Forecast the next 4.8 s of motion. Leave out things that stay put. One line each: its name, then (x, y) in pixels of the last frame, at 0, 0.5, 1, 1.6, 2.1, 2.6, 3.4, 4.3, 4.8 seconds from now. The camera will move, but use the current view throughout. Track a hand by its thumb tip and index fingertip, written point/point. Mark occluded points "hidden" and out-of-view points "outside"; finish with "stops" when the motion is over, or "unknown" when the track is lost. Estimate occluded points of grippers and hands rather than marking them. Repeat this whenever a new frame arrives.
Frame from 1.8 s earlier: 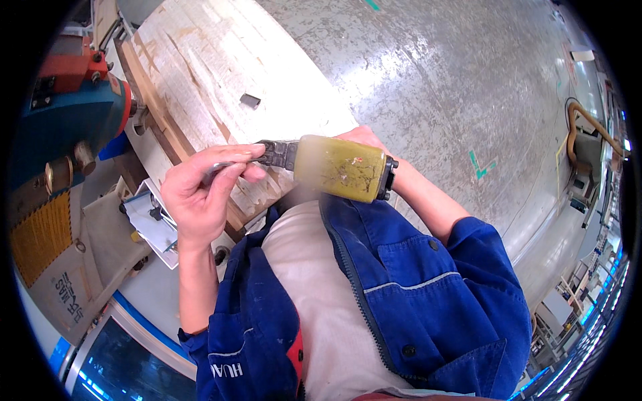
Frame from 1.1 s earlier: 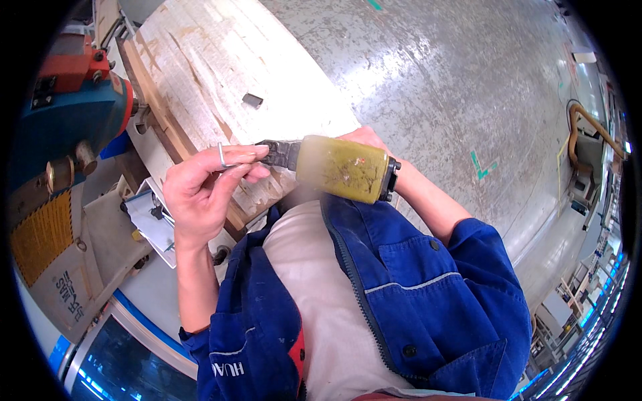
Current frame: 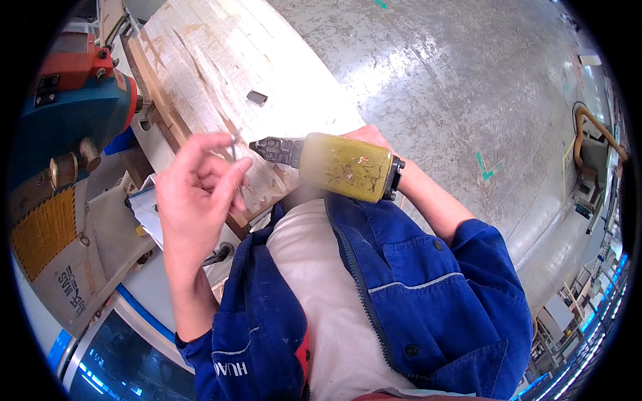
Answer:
yellow pneumatic nail gun: (340, 166) (332, 172) (327, 175) (321, 184) (321, 185) (320, 173) (313, 176) (310, 184) (295, 194)
metal hex key: (236, 160) (253, 182) (257, 201) (275, 204) (271, 206) (263, 208) (251, 211) (251, 215) (247, 215)
left hand: (242, 163)/(235, 150) (253, 161)/(248, 171) (255, 162)/(250, 180) (262, 166)/(259, 183) (263, 176)/(255, 186) (250, 198)/(260, 186) (248, 170)/(256, 202) (245, 170)/(257, 202) (239, 173)/(247, 201)
right hand: (337, 181)/(329, 157) (337, 186)/(321, 157) (334, 188)/(317, 159) (331, 192)/(316, 170) (331, 195)/(313, 168) (339, 188)/(313, 160) (329, 186)/(310, 159) (326, 200)/(302, 166) (313, 211)/(292, 169)

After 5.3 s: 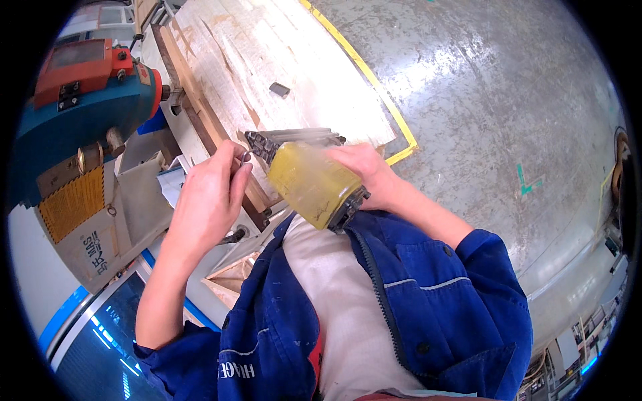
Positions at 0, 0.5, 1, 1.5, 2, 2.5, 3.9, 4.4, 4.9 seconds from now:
yellow pneumatic nail gun: (311, 179) (318, 178) (315, 177) (312, 183) (303, 187) (316, 179) (318, 173) (294, 186) (284, 183)
metal hex key: (245, 157) (245, 167) (245, 177) (246, 187) hidden hidden (249, 192) (246, 198) hidden
left hand: (248, 166)/(240, 162) (225, 168)/(235, 153) (233, 155)/(232, 154) (247, 149)/(250, 172) (246, 152)/(238, 163) (256, 146)/(246, 152) (246, 149)/(253, 172) (237, 149)/(242, 176) (238, 143)/(227, 160)
right hand: (326, 200)/(307, 153) (336, 201)/(311, 157) (329, 197)/(308, 156) (328, 203)/(304, 158) (320, 205)/(299, 161) (336, 201)/(310, 158) (329, 198)/(312, 151) (303, 209)/(288, 158) (295, 210)/(281, 157)

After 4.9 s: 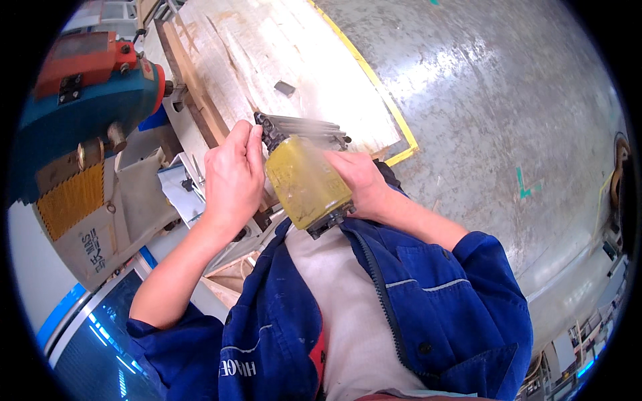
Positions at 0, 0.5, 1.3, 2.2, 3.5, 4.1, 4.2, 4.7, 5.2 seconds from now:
yellow pneumatic nail gun: (306, 174) (321, 177) (301, 194) (284, 194) (448, 249) (608, 225) (616, 218) (604, 173) hidden
left hand: (261, 131)/(248, 148) (251, 126)/(243, 142) (240, 152)/(233, 175) (233, 153)/(221, 161) (177, 183)/(173, 168) (590, 221)/(617, 184) (591, 214)/(623, 188) (569, 132)/(588, 133) unknown
right hand: (315, 201)/(305, 148) (324, 197)/(313, 153) (310, 206)/(299, 172) (297, 217)/(276, 170) (403, 262)/(399, 246) (600, 237)/(604, 209) (609, 220)/(611, 194) (599, 170)/(599, 158) unknown

